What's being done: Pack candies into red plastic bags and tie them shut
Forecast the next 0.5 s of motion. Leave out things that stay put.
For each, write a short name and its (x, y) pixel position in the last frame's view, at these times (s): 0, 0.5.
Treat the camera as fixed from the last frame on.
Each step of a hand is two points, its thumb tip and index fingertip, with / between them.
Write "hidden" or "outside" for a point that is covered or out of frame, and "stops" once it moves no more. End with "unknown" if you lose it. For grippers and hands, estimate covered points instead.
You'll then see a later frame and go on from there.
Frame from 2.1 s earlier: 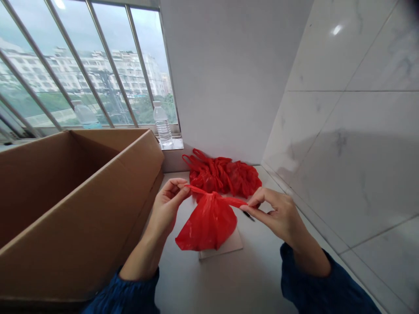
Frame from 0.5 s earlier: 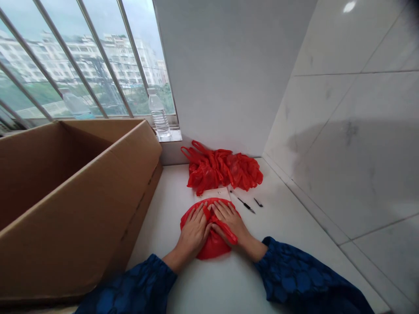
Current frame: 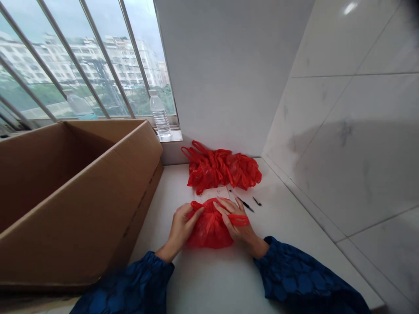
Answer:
left hand: (202, 208)/(202, 212) (212, 230)/(207, 212)
right hand: (224, 216)/(213, 204) (212, 236)/(212, 205)

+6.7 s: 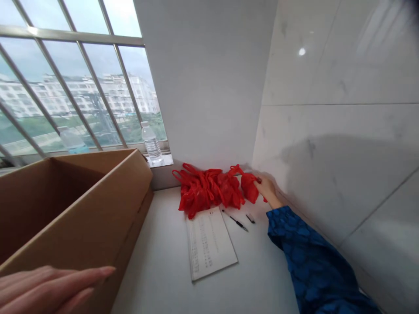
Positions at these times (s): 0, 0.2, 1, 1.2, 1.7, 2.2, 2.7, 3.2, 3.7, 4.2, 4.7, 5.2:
red plastic bag of candies: (249, 187) (257, 189) (197, 218) (200, 217) (202, 222) (202, 214) (201, 217) (201, 216) (208, 231) (210, 235) (209, 240) (208, 234)
right hand: (253, 180)/(253, 179) (254, 180)/(248, 177) (205, 211)/(205, 208) (215, 205)/(216, 208) (217, 218)/(220, 216) (220, 201)/(220, 203) (215, 205)/(217, 198) (212, 208)/(209, 204) (224, 247)/(213, 213) (224, 239)/(218, 222) (222, 240)/(220, 233) (221, 225)/(214, 226)

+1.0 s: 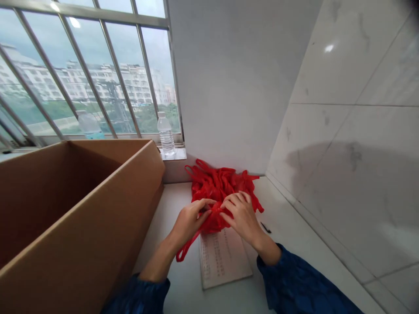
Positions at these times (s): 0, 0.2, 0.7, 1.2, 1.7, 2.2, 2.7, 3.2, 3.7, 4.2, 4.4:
red plastic bag of candies: (213, 220) (217, 219) (218, 224) (219, 216) (219, 220) (224, 221) (223, 235) (224, 238) (222, 243) (222, 237) (223, 238)
left hand: (210, 211)/(216, 204) (200, 206)/(206, 199) (210, 219)/(214, 208) (195, 203)/(197, 202) (199, 210)/(204, 199) (202, 219)/(203, 230) (213, 229)/(203, 233) (209, 241)/(203, 244) (204, 252)/(200, 249) (209, 232)/(211, 232) (212, 237)/(214, 232)
right hand: (221, 212)/(222, 210) (233, 208)/(234, 211) (234, 222)/(238, 220) (238, 204)/(238, 206) (235, 208)/(236, 200) (238, 214)/(234, 208) (241, 255)/(229, 216) (240, 245)/(233, 225) (238, 246)/(235, 238) (238, 230)/(229, 229) (244, 249)/(229, 220)

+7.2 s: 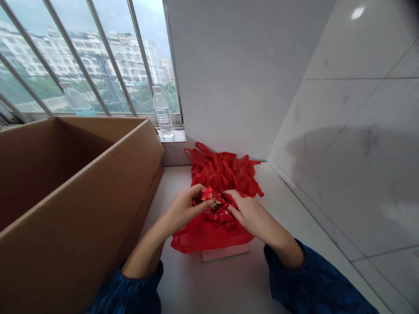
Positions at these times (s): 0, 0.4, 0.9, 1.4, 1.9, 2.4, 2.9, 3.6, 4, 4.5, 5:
shiny red and gold candy packet: (215, 202) (218, 192) (220, 198) (218, 196) (225, 223) hidden hidden hidden hidden hidden hidden
left hand: (215, 201)/(210, 204) (211, 191)/(206, 199) (214, 196)/(210, 204) (212, 196)/(206, 188) (203, 227)/(200, 220) (198, 226)/(201, 199) (209, 222)/(211, 199) (215, 219)/(221, 199) (218, 219)/(221, 198) (211, 203)/(201, 219) (214, 206)/(203, 213)
right hand: (231, 206)/(225, 194) (235, 192)/(234, 173) (233, 192)/(219, 186) (224, 203)/(220, 186) (231, 225)/(223, 218) (230, 214)/(223, 216) (228, 221)/(220, 213) (229, 216)/(224, 204) (230, 215)/(223, 203) (232, 198)/(237, 217) (223, 214)/(215, 197)

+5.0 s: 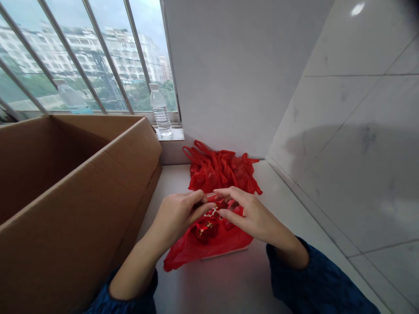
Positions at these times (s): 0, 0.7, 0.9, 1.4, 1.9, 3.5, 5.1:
red plastic bag of candies: (215, 235) (215, 235) (215, 235) (215, 235) (215, 235) (216, 220) (218, 228)
red and white floral candy packet: (217, 209) (219, 196) (220, 198) (219, 204) (220, 206) (211, 229) (211, 229)
left hand: (212, 204)/(201, 211) (212, 201)/(200, 216) (211, 200)/(201, 217) (207, 202)/(195, 220) (208, 206)/(195, 222) (194, 202)/(198, 194) (219, 209)/(217, 205)
right hand: (221, 212)/(213, 195) (228, 189)/(227, 196) (230, 190)/(231, 199) (231, 196)/(231, 207) (230, 199)/(231, 209) unknown

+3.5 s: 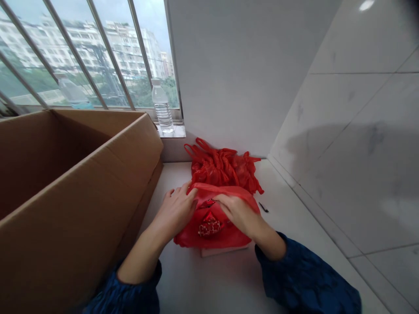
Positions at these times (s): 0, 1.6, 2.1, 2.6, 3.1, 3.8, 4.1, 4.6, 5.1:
red plastic bag of candies: (217, 218) (220, 226) (221, 217) (221, 218) (223, 219) (221, 215) (220, 216) (219, 217) (231, 217)
red candy packet with black and white lettering: hidden (222, 194) (213, 207) (213, 207) (213, 207) (213, 207) (213, 207) (213, 207) hidden
small red candy with flower print: hidden hidden hidden (231, 211) (221, 207) hidden hidden hidden hidden
left hand: (195, 200)/(199, 192) (221, 208)/(218, 204) (203, 224)/(203, 197) (207, 216)/(208, 196) (212, 205)/(205, 212) (193, 223)/(186, 207) (189, 229)/(185, 211) (185, 216)/(188, 206) (174, 165)/(165, 151)

